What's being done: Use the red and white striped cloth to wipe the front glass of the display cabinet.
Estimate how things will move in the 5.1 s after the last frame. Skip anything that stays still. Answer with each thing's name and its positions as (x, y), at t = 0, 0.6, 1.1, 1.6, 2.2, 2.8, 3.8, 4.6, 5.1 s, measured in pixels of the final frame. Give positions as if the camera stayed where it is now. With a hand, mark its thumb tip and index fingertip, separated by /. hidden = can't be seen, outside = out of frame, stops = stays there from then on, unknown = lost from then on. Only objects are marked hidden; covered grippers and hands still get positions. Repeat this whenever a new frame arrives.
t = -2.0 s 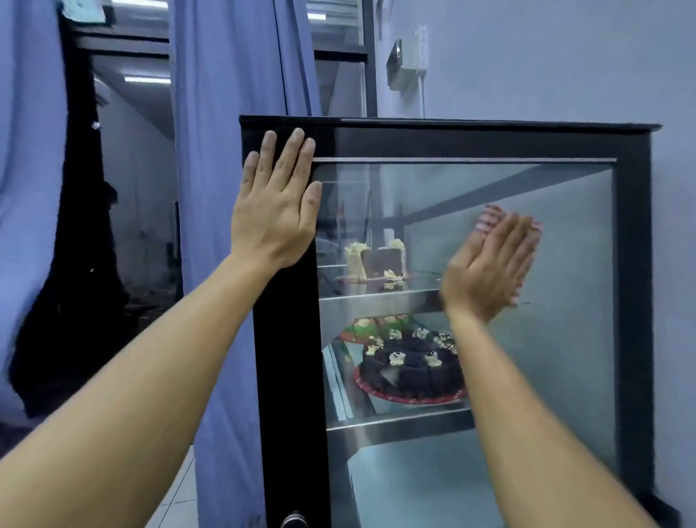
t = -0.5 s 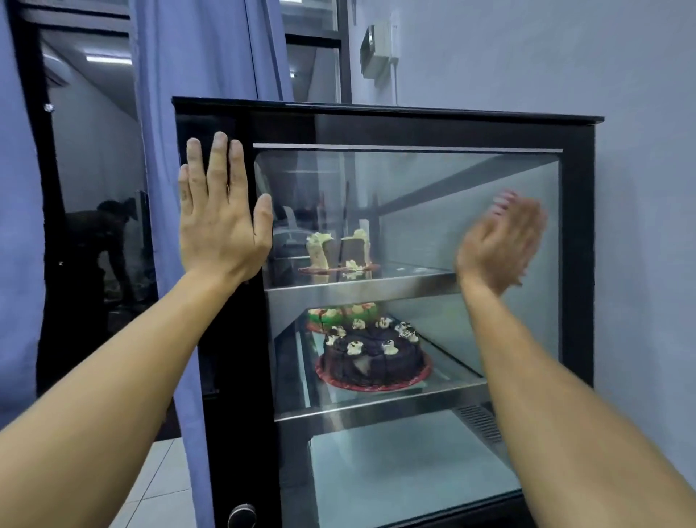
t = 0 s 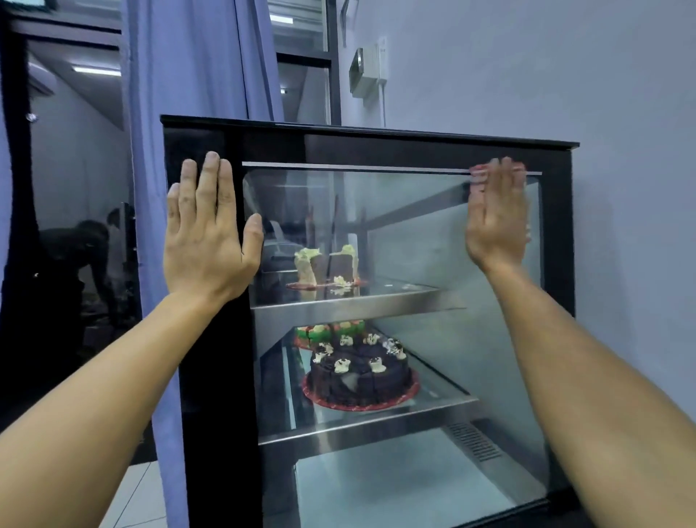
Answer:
red and white striped cloth: (499, 196) (547, 222) (457, 190) (323, 262) (317, 282) (423, 269) (225, 323) (240, 247) (287, 225)
left hand: (251, 215)/(213, 162) (252, 219)/(231, 164) (252, 220)/(232, 165) (252, 220)/(233, 165) (247, 219)/(232, 166) (253, 221)/(234, 168) (220, 198)/(248, 161) (215, 192)/(251, 163) (230, 196)/(249, 152)
right hand: (484, 189)/(504, 160) (537, 210)/(547, 197) (442, 197)/(444, 166) (296, 286)/(295, 238) (293, 299)/(303, 253) (407, 263)/(435, 234) (206, 360)/(190, 312) (223, 270)/(210, 225) (267, 237)/(265, 193)

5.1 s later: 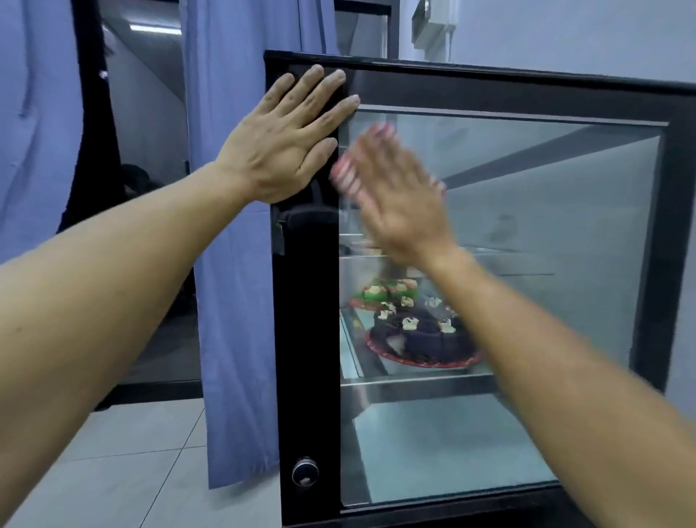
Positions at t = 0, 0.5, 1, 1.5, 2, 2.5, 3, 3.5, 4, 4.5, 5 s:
red and white striped cloth: (383, 172) (369, 188) (389, 253) (399, 255) (412, 271) (495, 289) (543, 294) (626, 309) (676, 314) (472, 300) (488, 295)
left hand: (331, 138)/(350, 92) (335, 136)/(348, 92) (346, 152)/(334, 98) (339, 194)/(318, 143) (349, 200)/(323, 148) (348, 205)/(325, 152) (360, 211)/(327, 153) (361, 210)/(327, 153) (360, 213)/(329, 155) (365, 225)/(353, 167) (366, 226)/(353, 169)
right hand: (362, 185)/(362, 137) (347, 205)/(343, 158) (367, 276)/(358, 235) (372, 271)/(385, 227) (385, 279)/(403, 236) (467, 286)/(500, 256) (516, 285)/(551, 263) (613, 294)/(649, 301) (670, 306)/(695, 310) (455, 318)/(454, 279) (466, 295)/(495, 262)

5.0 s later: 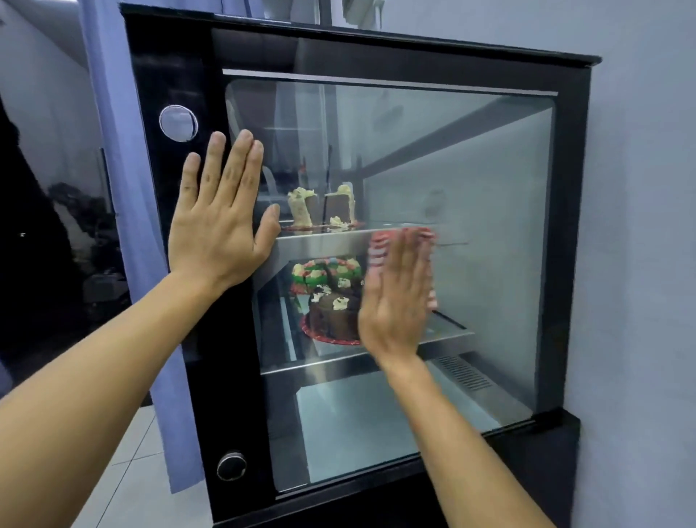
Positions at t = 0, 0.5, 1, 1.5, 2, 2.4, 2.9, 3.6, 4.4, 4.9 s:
red and white striped cloth: (401, 267) (282, 283) (209, 390) (248, 443) (215, 405) (278, 385) (393, 331) (338, 292) (539, 287) (562, 263)
left hand: (269, 204)/(246, 142) (258, 191)/(273, 133) (249, 184)/(274, 132) (245, 178)/(270, 129) (246, 171)/(266, 120) (243, 230)/(223, 177) (241, 261)/(221, 209) (243, 261)/(222, 209) stops
right hand: (380, 269)/(406, 233) (260, 299)/(276, 250) (204, 417)/(166, 389) (254, 468)/(210, 453) (220, 427)/(177, 405) (262, 407)/(239, 369) (368, 328)/(404, 300) (320, 310)/(320, 265) (525, 273)/(551, 269) (553, 252)/(577, 247)

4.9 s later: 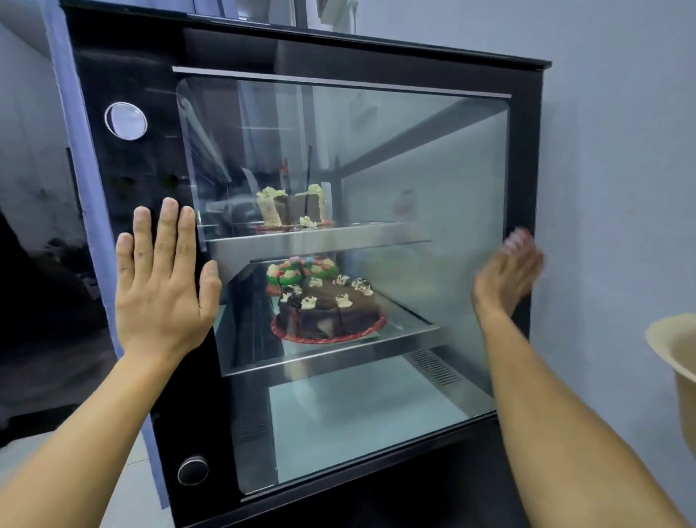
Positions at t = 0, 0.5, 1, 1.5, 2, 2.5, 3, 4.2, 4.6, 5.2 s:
red and white striped cloth: (519, 259) (498, 255) (276, 332) (295, 343) (452, 325) (297, 286) (212, 318) (388, 363) (416, 327) (448, 361)
left hand: (204, 261)/(174, 210) (204, 261)/(174, 209) (203, 262)/(175, 210) (203, 261)/(176, 211) (202, 261)/(174, 212) (192, 248)/(182, 203) (200, 237)/(205, 180) (215, 288)/(196, 239) (206, 325)/(186, 281) (206, 325)/(186, 283)
right hand: (509, 248)/(533, 243) (487, 250)/(506, 231) (280, 355)/(280, 315) (284, 339)/(292, 321) (436, 316)/(467, 309) (277, 296)/(304, 259) (188, 334)/(193, 288) (367, 374)/(401, 351) (401, 322)/(426, 300) (436, 348)/(465, 344)

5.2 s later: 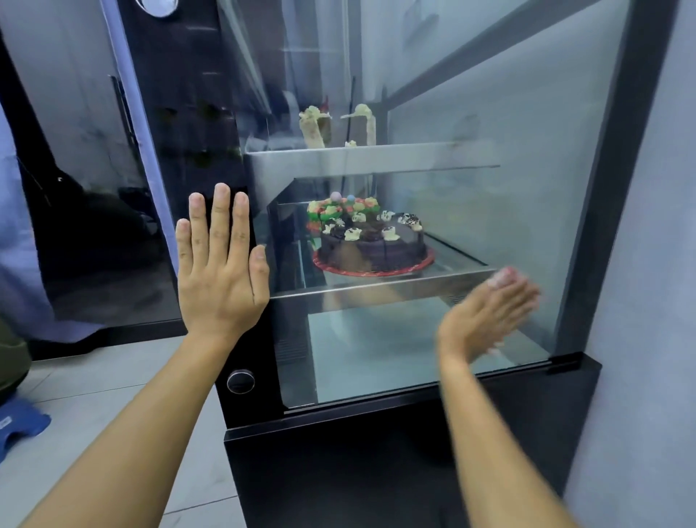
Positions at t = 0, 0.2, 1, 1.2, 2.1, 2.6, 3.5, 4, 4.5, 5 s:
red and white striped cloth: (505, 303) (337, 286) (568, 300) (403, 226) (582, 286) (615, 192) (415, 291) (548, 323) (460, 307) (289, 281)
left hand: (250, 244)/(229, 197) (250, 245)/(229, 196) (251, 245)/(230, 196) (252, 246)/(230, 198) (320, 209)/(308, 149) (322, 208)/(307, 150) (322, 208)/(308, 150) (318, 209)/(305, 153) (314, 211)/(306, 153) (263, 223)/(297, 186)
right hand: (494, 288)/(527, 287) (313, 308)/(309, 265) (566, 282)/(595, 293) (369, 231)/(395, 187) (580, 264)/(607, 265) (608, 176)/(637, 165) (396, 293)/(431, 268) (548, 320)/(573, 318) (442, 302)/(480, 298) (257, 302)/(278, 256)

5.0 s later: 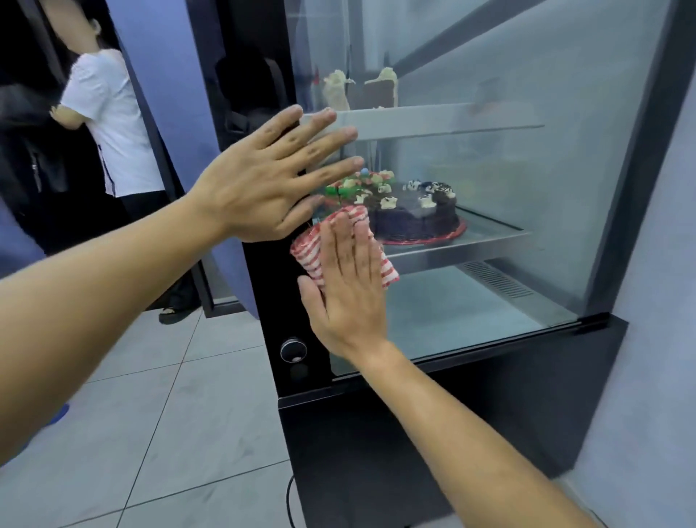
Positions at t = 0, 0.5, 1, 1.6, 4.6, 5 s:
red and white striped cloth: (341, 248) (299, 335) (303, 341) (310, 284) (420, 329) (385, 291)
left hand: (320, 187)/(357, 147) (320, 189)/(354, 147) (321, 190)/(355, 148) (321, 190)/(355, 147) (335, 207)/(355, 146) (335, 203)/(354, 147)
right hand: (310, 271)/(329, 223) (304, 362)/(271, 333) (310, 367)/(272, 341) (319, 309)/(272, 278) (399, 315)/(435, 329) (367, 302)/(386, 265)

